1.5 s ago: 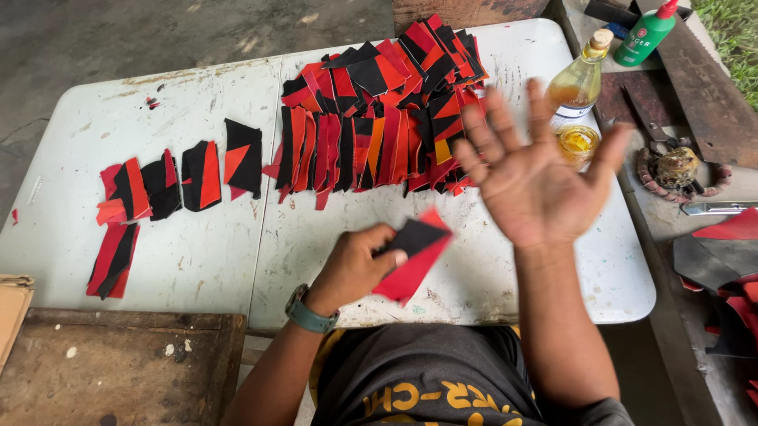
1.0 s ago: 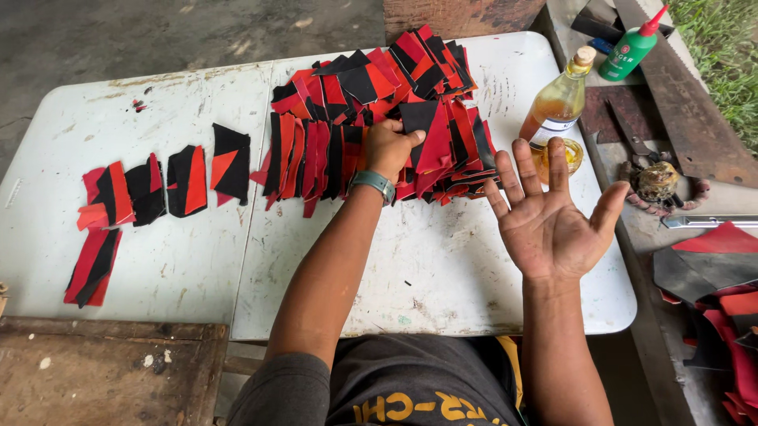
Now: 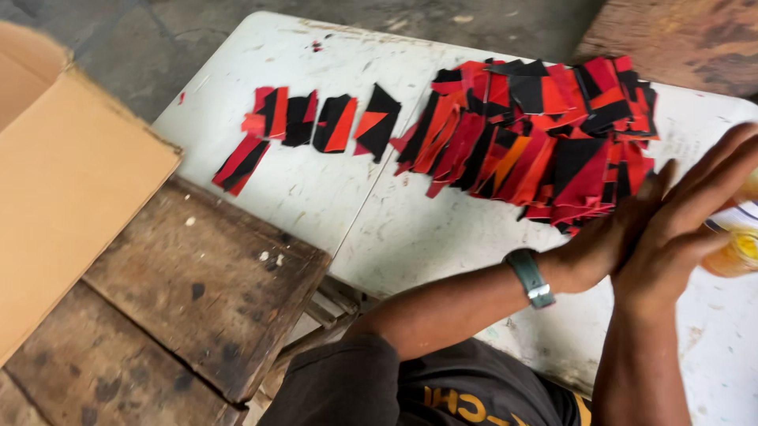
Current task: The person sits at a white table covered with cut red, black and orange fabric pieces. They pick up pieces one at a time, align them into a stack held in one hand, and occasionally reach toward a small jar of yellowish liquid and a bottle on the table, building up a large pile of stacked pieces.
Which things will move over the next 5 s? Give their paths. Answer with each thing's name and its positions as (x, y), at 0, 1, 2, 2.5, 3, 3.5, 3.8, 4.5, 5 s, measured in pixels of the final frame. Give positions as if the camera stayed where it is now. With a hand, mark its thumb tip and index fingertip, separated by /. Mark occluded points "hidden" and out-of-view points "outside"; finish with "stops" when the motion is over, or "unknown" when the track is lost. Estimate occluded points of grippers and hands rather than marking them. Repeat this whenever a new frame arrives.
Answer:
red fabric piece with black stripe: (240, 164) (248, 167) (520, 199) (544, 279) (549, 161) (557, 161) (570, 157) stops
left hand: (640, 188)/(661, 177) (260, 160)/(227, 160) (501, 194)/(515, 179) (531, 280)/(527, 270) (530, 159)/(534, 151) (548, 157)/(533, 138) (663, 276)/(685, 226) (433, 77)/(468, 60) (434, 91)/(452, 74)
right hand: (659, 265)/(702, 164) (741, 267)/(752, 213) (673, 267)/(596, 193) outside/(709, 157) outside (747, 321)/(733, 263) (698, 313)/(747, 231) (627, 269)/(691, 229) (634, 273)/(695, 240)

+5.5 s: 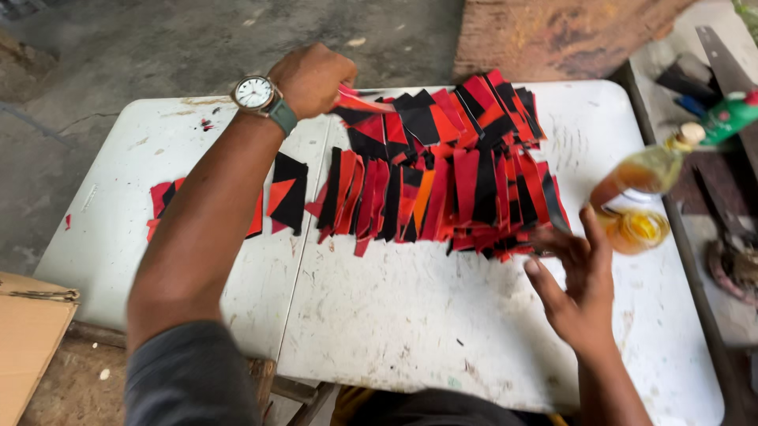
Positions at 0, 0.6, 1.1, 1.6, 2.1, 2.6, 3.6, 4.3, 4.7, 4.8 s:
stack of black, red and orange fabric pieces: (361, 102) (509, 277) (525, 331) (528, 286) (537, 316) (522, 297) (516, 312) (510, 314) stops
left hand: (332, 85)/(344, 81) (490, 261)/(490, 226) (508, 316)/(504, 315) (510, 259)/(521, 246) (516, 301)/(515, 297) (526, 274)/(528, 258) (505, 269)/(519, 251) (499, 270)/(511, 255) stops
right hand: (528, 263)/(588, 207) (508, 266)/(578, 200) (606, 259)/(626, 222) (607, 251)/(625, 216) (627, 270)/(654, 211) (652, 298)/(670, 262) (564, 324)/(573, 259) (533, 342)/(543, 285) (525, 350)/(527, 292) (533, 345)/(542, 288)

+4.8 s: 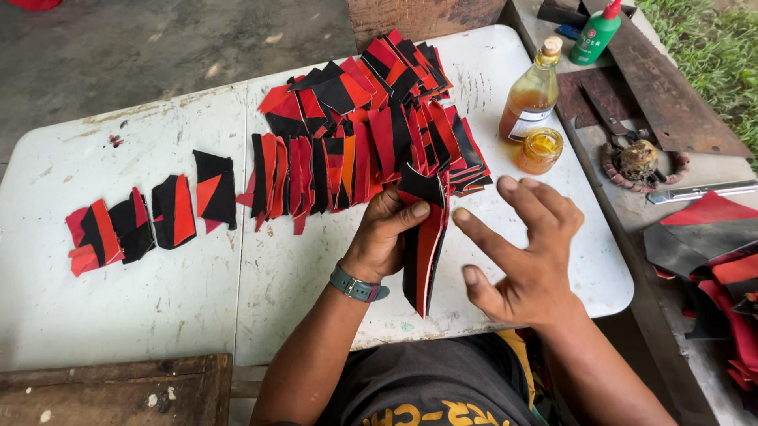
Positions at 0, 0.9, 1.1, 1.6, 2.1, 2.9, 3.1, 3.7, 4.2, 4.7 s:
stack of black, red and orange fabric pieces: (424, 237) (405, 202) (412, 210) (407, 214) (408, 208) (405, 194) (404, 190) (399, 175) (403, 185) (411, 194)
left hand: (424, 206)/(431, 193) (414, 216)/(421, 196) (414, 221)/(421, 203) (411, 221)/(411, 202) (411, 216)/(415, 198) (415, 202)/(410, 182) (413, 207)/(414, 191) (425, 202)/(425, 189) (418, 206)/(422, 187) (424, 224)/(432, 199)
right hand: (460, 264)/(457, 211) (440, 253)/(480, 180) (445, 278)/(442, 214) (451, 286)/(455, 244) (546, 170)/(550, 154) (476, 234)/(480, 198) (473, 238)/(478, 203) (457, 240)/(488, 194) (450, 291)/(447, 230) (536, 188)/(557, 153)

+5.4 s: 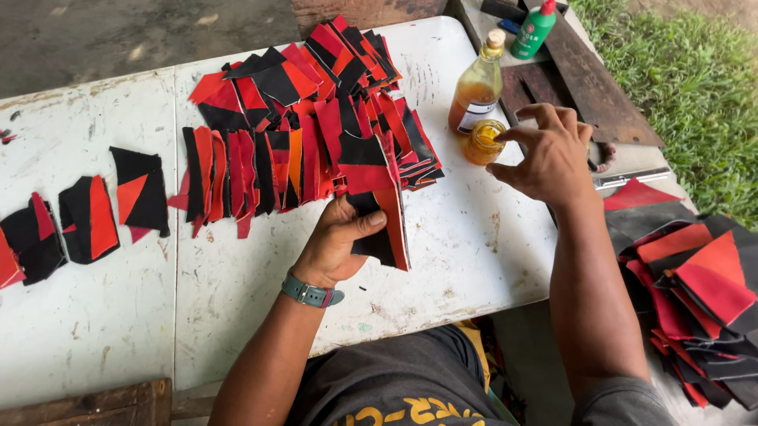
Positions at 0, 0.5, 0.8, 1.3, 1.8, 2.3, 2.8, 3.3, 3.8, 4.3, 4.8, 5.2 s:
stack of black, red and orange fabric pieces: (374, 196) (389, 182) (393, 199) (384, 191) (392, 204) (386, 194) (394, 212) (391, 211) (390, 208) (396, 232) (251, 163) (379, 248)
left hand: (383, 216)/(394, 189) (397, 202)/(407, 179) (395, 219)/(406, 197) (390, 208)/(399, 186) (393, 228)/(402, 203) (387, 218)/(397, 190) (391, 235)/(402, 217) (386, 237)/(398, 215) (382, 239)/(395, 214) (384, 262)/(400, 227) (258, 192)/(262, 163) (382, 261)/(372, 240)
right hand: (492, 171)/(502, 141) (460, 315)/(438, 265) (439, 276)/(425, 226) (464, 342)/(435, 276) (435, 293)/(421, 239) (444, 324)/(423, 248) (422, 296)/(422, 232) (439, 311)/(421, 249) (424, 295)/(420, 241) (432, 257)/(424, 194) (353, 327)/(330, 264) (433, 248)/(455, 189)

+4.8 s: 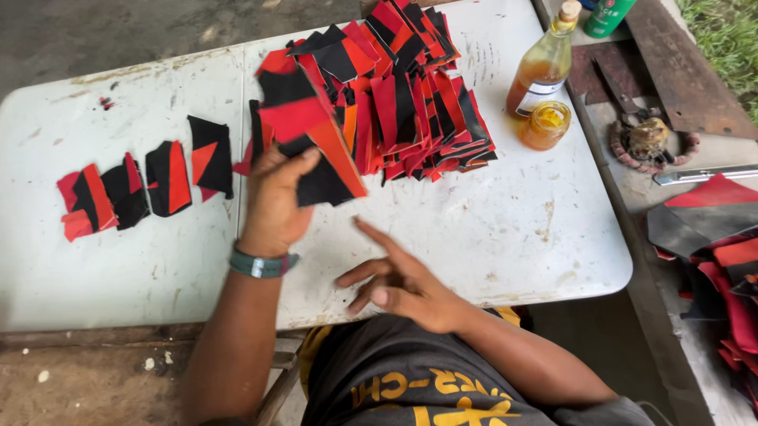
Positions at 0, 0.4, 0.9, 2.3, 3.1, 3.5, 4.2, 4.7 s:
stack of black, red and orange fabric pieces: (307, 135) (416, 233) (392, 242) (423, 226) stops
stack of mostly black fabric pieces with orange corner: (335, 54) (335, 54) (335, 54) (347, 62) (318, 16) (438, 120) (458, 161) (479, 166)
left hand: (313, 161)/(318, 133) (422, 241)/(414, 220) (371, 210)/(351, 196) (353, 55)/(351, 58) (296, 28)/(293, 35) (433, 186)/(437, 163) (434, 150)/(399, 108) (488, 163)/(442, 100)
right hand: (390, 298)/(373, 237) (476, 231)/(505, 172) (422, 243)/(436, 176) (467, 214)/(500, 150) (487, 206)/(545, 146) (444, 141)/(502, 89) (499, 171)/(581, 111) (505, 190)/(569, 119)

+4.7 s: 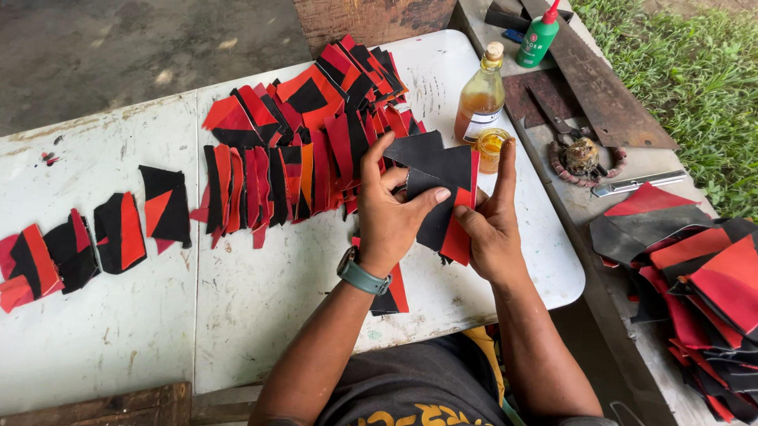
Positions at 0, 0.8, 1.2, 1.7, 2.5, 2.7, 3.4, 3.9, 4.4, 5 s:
stack of mostly black fabric pieces with orange corner: (436, 193) (508, 255) (429, 211) (426, 214) (493, 240) (492, 248) (410, 235) (405, 238) (398, 234) (393, 205)
left hand: (443, 190)/(393, 134) (483, 256)/(489, 254) (434, 192)/(439, 178) (431, 196)/(440, 173) (480, 240)/(489, 233) (479, 244)/(485, 242) (423, 215)/(435, 193) (413, 214)/(424, 192) (406, 205)/(416, 191) (399, 193)/(393, 173)
right hand: (463, 213)/(513, 142) (486, 174)/(488, 150) (501, 182)/(506, 151) (474, 194)/(484, 136) (582, 188)/(615, 157) (579, 198)/(606, 167) (471, 258)/(456, 206) (456, 246)/(464, 186) (437, 271)/(437, 212) (431, 234)/(474, 165)

